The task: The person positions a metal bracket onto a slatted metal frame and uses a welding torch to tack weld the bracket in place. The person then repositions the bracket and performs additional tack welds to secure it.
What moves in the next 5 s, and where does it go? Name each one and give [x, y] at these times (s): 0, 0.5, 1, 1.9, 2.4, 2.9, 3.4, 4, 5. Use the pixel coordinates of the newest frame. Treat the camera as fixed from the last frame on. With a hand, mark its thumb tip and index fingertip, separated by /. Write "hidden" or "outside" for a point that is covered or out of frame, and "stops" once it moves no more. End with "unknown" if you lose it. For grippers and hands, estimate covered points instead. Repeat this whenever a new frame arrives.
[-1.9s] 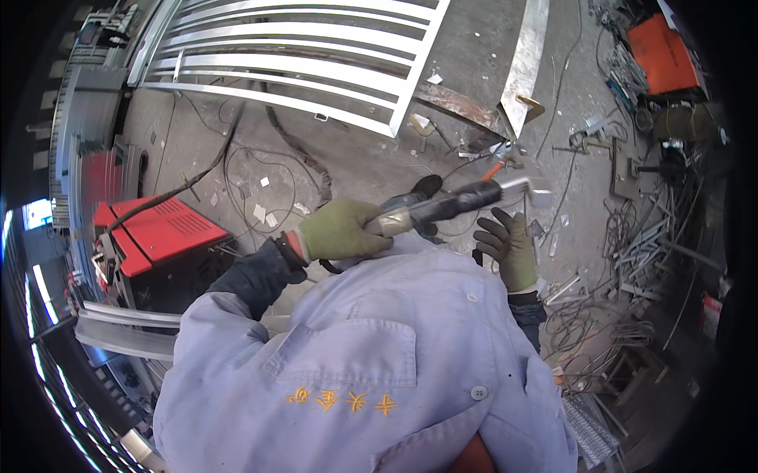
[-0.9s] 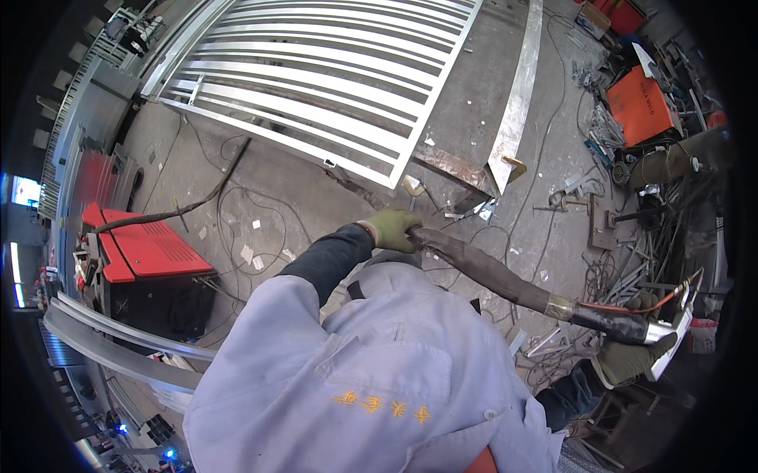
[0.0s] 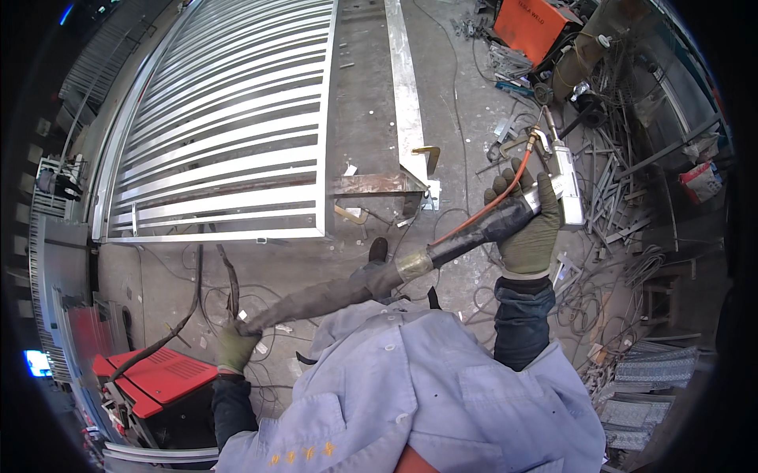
welding torch with sleeved cable: [497, 225] [472, 147] [477, 116] [443, 126] [363, 78] [304, 81] [298, 98] [299, 105] [312, 75]
left hand: [257, 332]/[246, 332] [177, 199]/[169, 199] [284, 162]/[272, 160] [440, 151]/[425, 155] [373, 95]/[366, 105] [313, 94]/[310, 102] [306, 113]/[303, 120] [309, 117]/[298, 137] [413, 71]/[401, 81]
right hand: [546, 177]/[519, 163] [519, 126]/[495, 113] [524, 104]/[507, 97] [497, 149]/[483, 159] [544, 148]/[538, 158] [524, 131]/[524, 144] [498, 77]/[500, 90] [498, 68]/[501, 80] [509, 60]/[512, 69]

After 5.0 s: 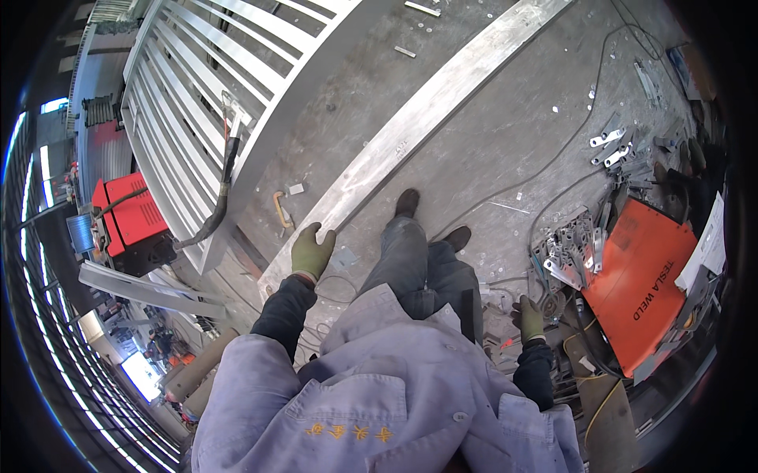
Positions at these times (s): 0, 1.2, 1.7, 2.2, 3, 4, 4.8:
left hand: [331, 233]/[317, 224] [407, 184]/[392, 187] [453, 161]/[437, 157] [430, 93]/[421, 103] [426, 92]/[411, 101] [359, 114]/[337, 111] [348, 117]/[329, 111]
right hand: [523, 296]/[518, 297] [575, 212]/[569, 218] [591, 225]/[590, 226] [536, 208]/[546, 187] [502, 130]/[506, 119] [586, 152]/[594, 159] [588, 143]/[591, 153]

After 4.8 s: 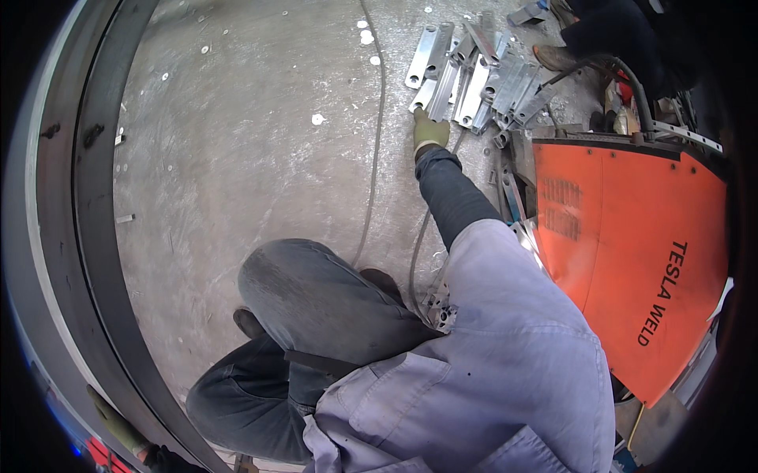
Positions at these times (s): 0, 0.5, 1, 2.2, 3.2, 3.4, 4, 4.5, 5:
rectangular metal tube bracket with holes: hidden hidden hidden [60, 359] [59, 365] [72, 394] [59, 353] [45, 337] [46, 327]
left hand: [94, 395]/[88, 385] [76, 352]/[88, 354] [72, 342]/[74, 341] [58, 357]/[56, 361] [55, 361]/[56, 360] [59, 379]/[61, 373] [49, 351]/[61, 352] [45, 329]/[57, 344] [43, 322]/[55, 336]
right hand: [418, 110]/[434, 119] [400, 153]/[397, 140] [73, 69]/[81, 53] unknown

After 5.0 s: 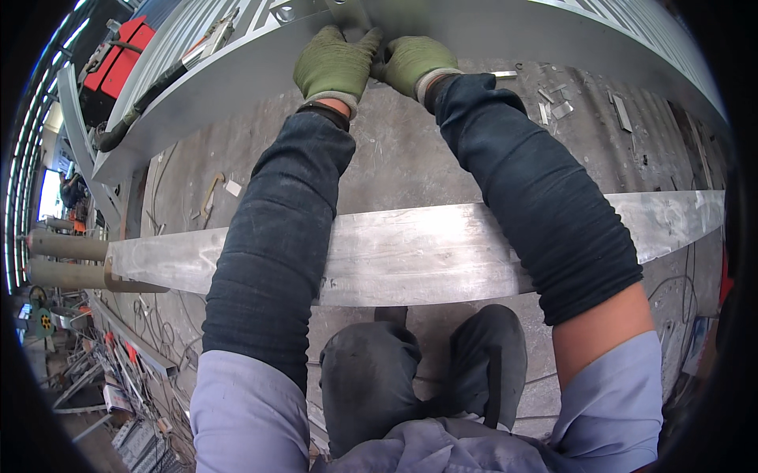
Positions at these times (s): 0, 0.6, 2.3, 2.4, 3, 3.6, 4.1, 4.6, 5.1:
rectangular metal tube bracket with holes: [317, 7] [317, 7] [317, 7] [317, 7] [317, 7] [317, 7] [317, 7] [317, 7] outside
right hand: [375, 67]/[391, 60] [379, 56]/[387, 62] [379, 61]/[388, 62] [379, 61]/[388, 61] [376, 58]/[390, 58] [373, 59]/[392, 60] [376, 59]/[389, 58] [420, 65]/[421, 61] outside

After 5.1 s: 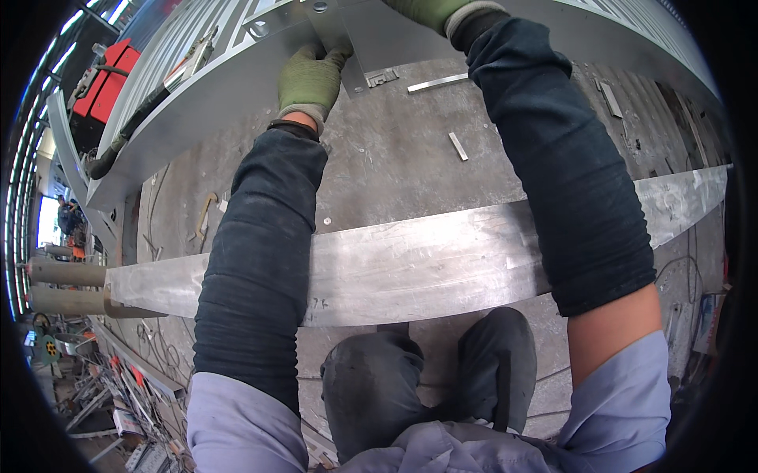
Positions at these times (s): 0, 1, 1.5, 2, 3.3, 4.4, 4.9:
welding torch with sleeved cable: [155, 97] [155, 97] [155, 97] [155, 97] [155, 97] [184, 115] outside
rectangular metal tube bracket with holes: [339, 44] [327, 49] [325, 45] [333, 64] [352, 122] hidden [398, 98]
rectangular metal tube bracket with holes: [302, 12] [380, 22] outside outside hidden hidden hidden
left hand: [340, 49]/[322, 60] [334, 52]/[316, 62] [335, 51]/[315, 65] [343, 71]/[349, 88] [355, 111]/[354, 133] [448, 99]/[440, 98] [382, 94]/[397, 113]
right hand: outside outside/[355, 22] outside outside [661, 93]/[674, 121] [188, 88]/[186, 104] outside

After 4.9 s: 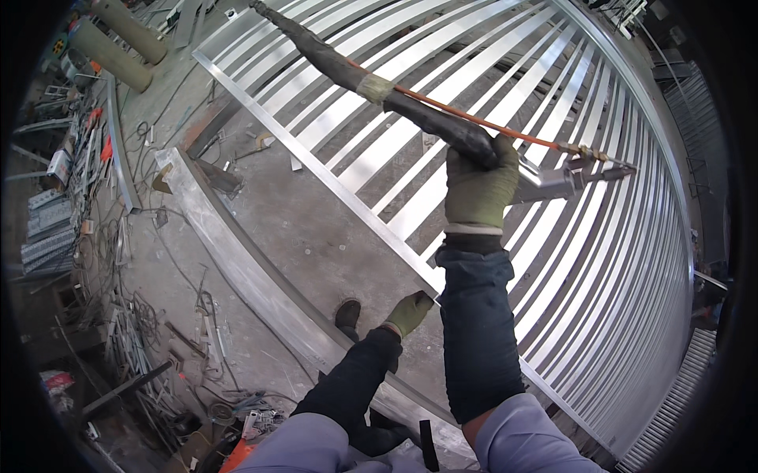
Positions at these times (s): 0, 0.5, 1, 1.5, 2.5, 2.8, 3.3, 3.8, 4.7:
welding torch with sleeved cable: [471, 142] [601, 256] [604, 221] [523, 335] [488, 237] [475, 242] [468, 245] stops
left hand: [431, 297]/[429, 298] [427, 294]/[426, 298] [424, 295]/[421, 301] [405, 281]/[406, 283] [428, 301]/[428, 301] [427, 299]/[425, 298] [420, 297]/[421, 302] [420, 294]/[421, 299] [425, 294]/[435, 260]
right hand: [504, 141]/[490, 137] [631, 270]/[623, 246] [647, 235]/[639, 212] [526, 345]/[534, 311] [503, 229]/[501, 224] [473, 244]/[489, 236] [485, 254]/[469, 261] [430, 306]/[447, 277] [426, 296]/[446, 274]

